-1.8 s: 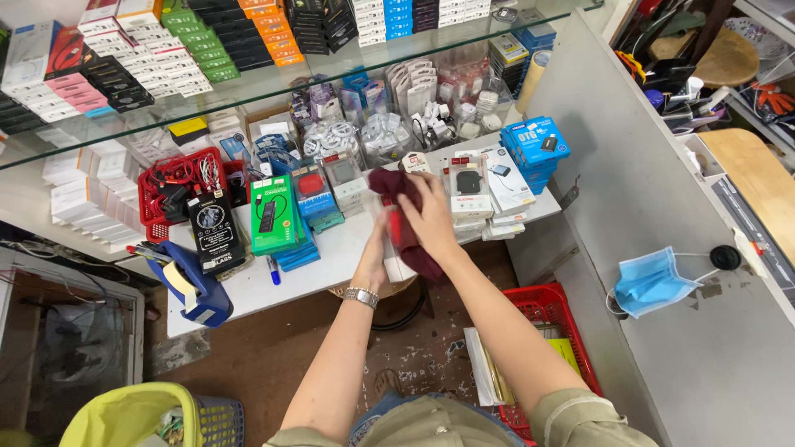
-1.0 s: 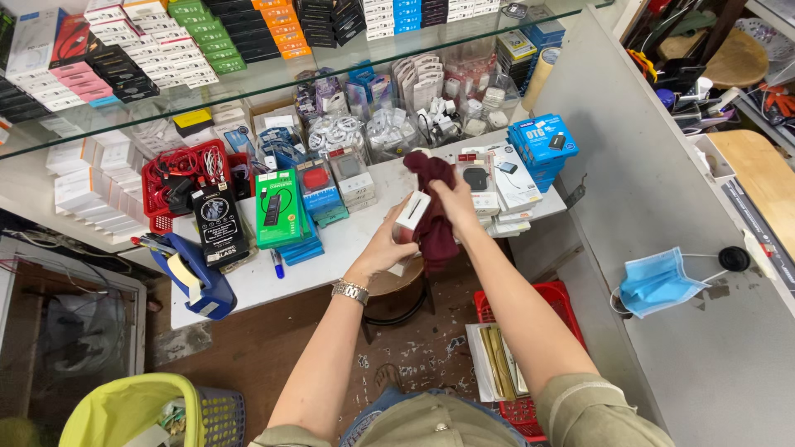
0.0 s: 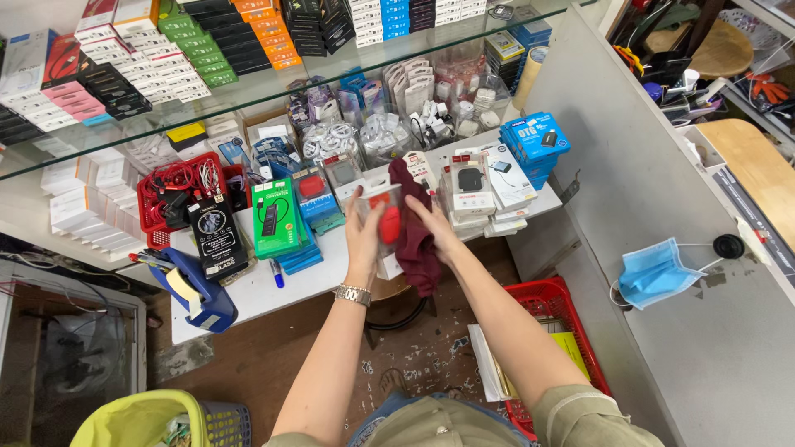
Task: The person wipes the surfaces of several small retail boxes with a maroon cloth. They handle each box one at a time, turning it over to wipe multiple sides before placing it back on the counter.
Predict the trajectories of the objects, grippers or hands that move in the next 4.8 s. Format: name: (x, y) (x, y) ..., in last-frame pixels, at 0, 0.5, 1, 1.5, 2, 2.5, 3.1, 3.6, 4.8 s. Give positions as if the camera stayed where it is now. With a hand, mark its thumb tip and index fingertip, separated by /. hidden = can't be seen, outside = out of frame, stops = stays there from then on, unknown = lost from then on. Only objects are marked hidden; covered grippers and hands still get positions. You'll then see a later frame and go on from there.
maroon cloth: (416, 232) (423, 238) (395, 209) (360, 225) (362, 203) (364, 201) (407, 217) (415, 246) (435, 250)
clear box with red earbud case: (386, 227) (364, 225) (391, 245) (365, 247) (381, 243) (381, 242) (385, 233) (382, 230) (392, 216)
left hand: (380, 206)/(362, 188) (331, 206)/(341, 198) (352, 211)/(392, 210) (321, 199)/(350, 188) (343, 195)/(355, 191) (338, 197)/(365, 183) (370, 198)/(359, 195) (366, 198)/(350, 206) (368, 202)/(355, 204)
right hand: (411, 199)/(403, 196) (415, 219)/(412, 207) (395, 202)/(403, 185) (365, 238)/(370, 209) (370, 222)/(370, 189) (377, 216)/(377, 189) (394, 191)/(394, 190) (402, 222)/(403, 210) (416, 226)/(418, 207)

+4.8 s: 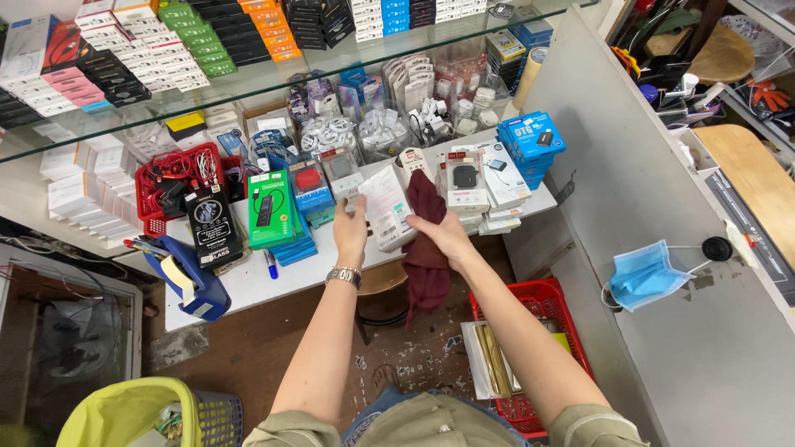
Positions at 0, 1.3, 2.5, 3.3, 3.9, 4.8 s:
maroon cloth: (426, 245) (417, 230) (369, 171) (374, 192) (411, 193) (406, 214)
clear box with red earbud case: (386, 210) (340, 139) stops
clear box with light grey earbud case: (342, 173) (342, 173) (323, 160) (361, 189) (383, 187) (356, 173)
left hand: (362, 195)/(350, 197) (384, 198)/(375, 194) (286, 145)/(330, 140) (369, 183)/(365, 171) (395, 206)/(376, 171) (380, 191)/(346, 151)
right hand: (408, 220)/(411, 201) (404, 198)/(410, 199) (359, 146)/(370, 144) (369, 164)/(370, 157) (409, 151)/(406, 151) (403, 189)/(401, 171)

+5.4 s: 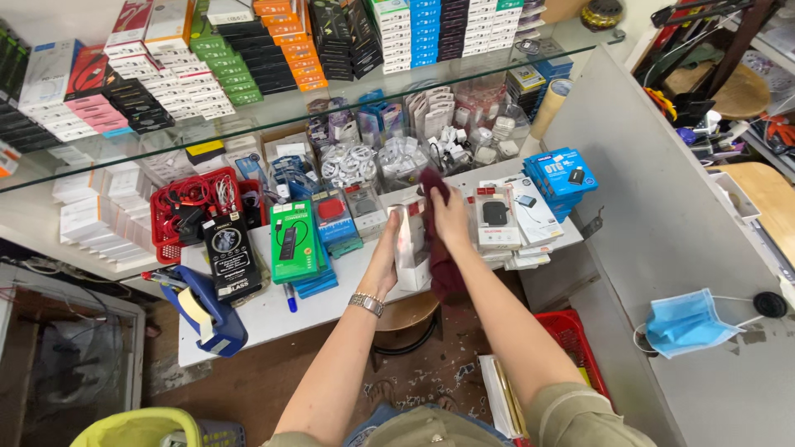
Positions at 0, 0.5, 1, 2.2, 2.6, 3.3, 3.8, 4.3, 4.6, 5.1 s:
maroon cloth: (439, 238) (382, 250) (430, 240) (425, 239) (397, 248) (416, 219) (397, 217) (409, 245) (430, 240) (417, 261)
clear box with light grey earbud case: (411, 243) (358, 214) (398, 226) hidden (454, 237) stops
clear box with dark grey earbud case: (364, 207) (364, 207) (364, 207) (364, 207) (361, 199) (357, 188) (382, 235) (392, 227) (405, 231) (389, 249)
left hand: (393, 214)/(414, 214) (329, 197)/(363, 194) (387, 197)/(370, 197) (387, 222)/(373, 212) (379, 220)/(363, 221) (320, 179)/(359, 175) (357, 208)/(377, 205) (402, 223)/(388, 199) (419, 246)/(403, 209) (410, 268)/(387, 229)
right hand: (433, 187)/(437, 183) (390, 261)/(377, 229) (417, 200)/(415, 195) (431, 195)/(431, 200) (390, 218)/(393, 222) (407, 180)/(410, 179) (394, 196)/(399, 179) (406, 205)/(403, 190) (429, 190)/(421, 188) (398, 222)/(395, 212)

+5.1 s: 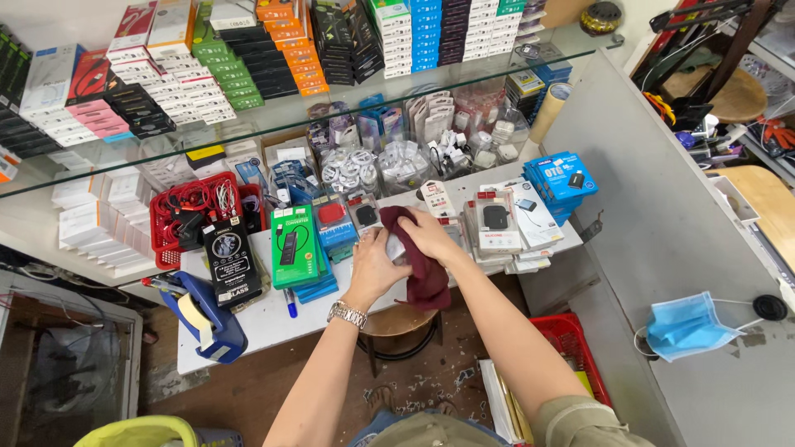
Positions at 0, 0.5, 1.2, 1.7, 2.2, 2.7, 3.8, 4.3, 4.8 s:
maroon cloth: (420, 261) (422, 246) (383, 230) (401, 247) (405, 279) (418, 240) (456, 273) (481, 280) (397, 227)
clear box with dark grey earbud case: (393, 248) (397, 233) hidden hidden (382, 225) (398, 235) (412, 237) (451, 245) (460, 235)
left hand: (412, 268)/(390, 229) (406, 216)/(393, 206) (355, 201)/(374, 186) (380, 205)/(391, 198) (362, 198)/(376, 198) (372, 204)/(385, 203) (392, 196)/(409, 201) (446, 198)/(411, 210) (385, 209)/(386, 208)
right hand: (401, 222)/(398, 213) (429, 200)/(411, 203) (377, 197)/(386, 175) (399, 213)/(402, 189) (409, 259)/(412, 233) (414, 213)/(420, 188) (465, 226)/(455, 230) (482, 222)/(473, 225) (403, 211)/(407, 205)

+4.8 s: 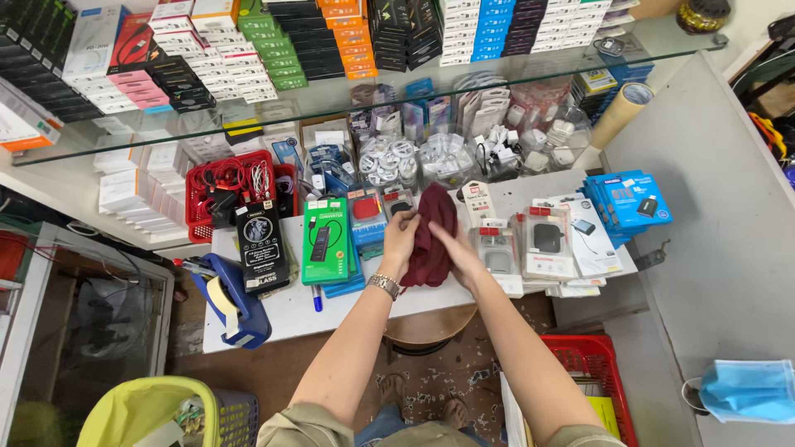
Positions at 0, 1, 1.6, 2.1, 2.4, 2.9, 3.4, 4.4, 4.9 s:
maroon cloth: (430, 238) (426, 238) (424, 242) (424, 235) (422, 238) (442, 208) (426, 200) (495, 216) (475, 213)
clear box with black earbud case: (399, 205) (399, 205) (399, 205) (399, 205) (399, 209) (420, 182) (445, 180) (446, 241) (449, 241)
left hand: (419, 215)/(420, 213) (417, 232)/(413, 237) (409, 252)/(415, 257) (420, 239)/(397, 233) (418, 238)/(411, 235) (394, 203)/(377, 191) (412, 184)/(433, 180) (460, 227)/(455, 203) (472, 226)/(454, 191)
right hand: (438, 224)/(442, 213) (418, 222)/(421, 228) (421, 222)/(423, 232) (418, 220)/(424, 231) (415, 222)/(419, 231) (440, 202)/(446, 192) (427, 211)/(442, 180) (500, 183)/(495, 170) (481, 191)/(468, 181)

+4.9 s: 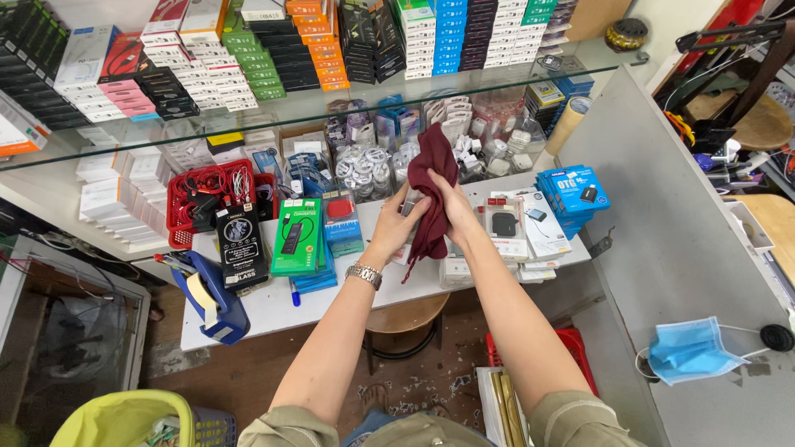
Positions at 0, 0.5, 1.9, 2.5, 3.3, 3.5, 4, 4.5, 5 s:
maroon cloth: (431, 192) (442, 189) (422, 196) (411, 235) (385, 203) (415, 194) (399, 196) (410, 210) (396, 200)
clear box with black earbud case: (410, 217) (422, 220) (394, 211) (367, 211) (384, 237) (390, 223) (382, 219) (368, 219) (364, 209)
left hand: (428, 202)/(413, 176) (438, 245)/(428, 195) (410, 232)/(381, 189) (349, 183)/(348, 188) (359, 194)/(382, 193) (359, 194)/(391, 196) (375, 192)/(382, 190) (340, 192)/(372, 192) (331, 184)/(361, 178)
right hand: (433, 171)/(424, 167) (444, 176)/(438, 177) (414, 173)/(411, 168) (406, 221)/(408, 209) (391, 210)/(399, 192) (407, 182)/(412, 174) (389, 187)/(394, 178) (402, 209)/(408, 197) (384, 190)/(392, 181)

